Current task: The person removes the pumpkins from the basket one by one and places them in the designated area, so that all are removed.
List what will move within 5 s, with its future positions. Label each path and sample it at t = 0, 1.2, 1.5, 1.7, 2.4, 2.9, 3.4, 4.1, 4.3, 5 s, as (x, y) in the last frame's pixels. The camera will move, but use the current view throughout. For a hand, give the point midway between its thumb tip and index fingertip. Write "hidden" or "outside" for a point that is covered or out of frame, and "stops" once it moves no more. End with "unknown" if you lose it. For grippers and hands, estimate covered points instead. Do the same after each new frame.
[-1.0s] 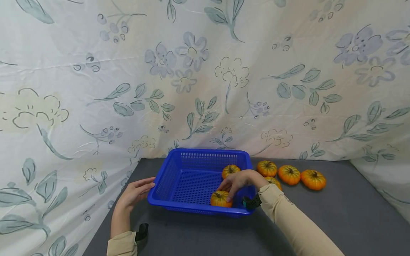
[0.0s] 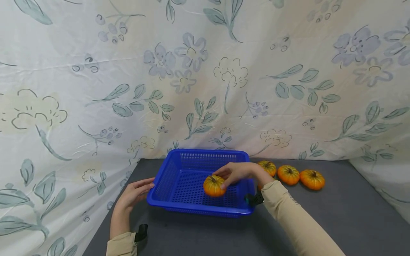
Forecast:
small orange pumpkin: (215, 186) (234, 174) (244, 174) (250, 174) (272, 180) (287, 188) (293, 191) stops
right hand: (217, 182) (239, 171) (249, 170) (255, 170) (281, 177) (294, 185) (300, 188) (300, 190) (300, 189) (291, 175)

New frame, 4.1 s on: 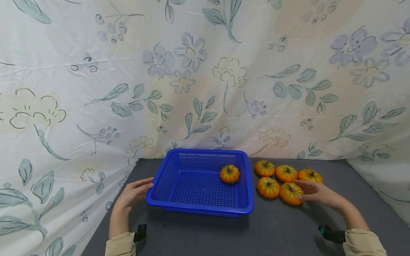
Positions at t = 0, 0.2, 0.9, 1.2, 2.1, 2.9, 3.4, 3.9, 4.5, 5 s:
right hand: (298, 189) (297, 189) (288, 174) (282, 168) (253, 148) (229, 147) (225, 156) (226, 164) (226, 172) (225, 173)

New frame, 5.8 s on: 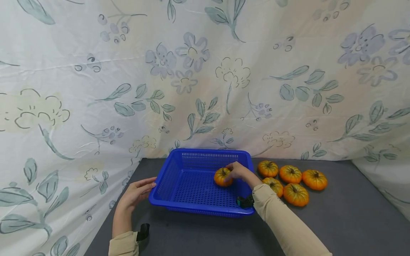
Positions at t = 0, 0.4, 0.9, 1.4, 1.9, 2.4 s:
small orange pumpkin: (224, 178) (223, 177) (222, 169) (232, 162) (251, 161) hidden
right hand: (227, 176) (227, 175) (226, 167) (237, 160) (255, 158) unknown

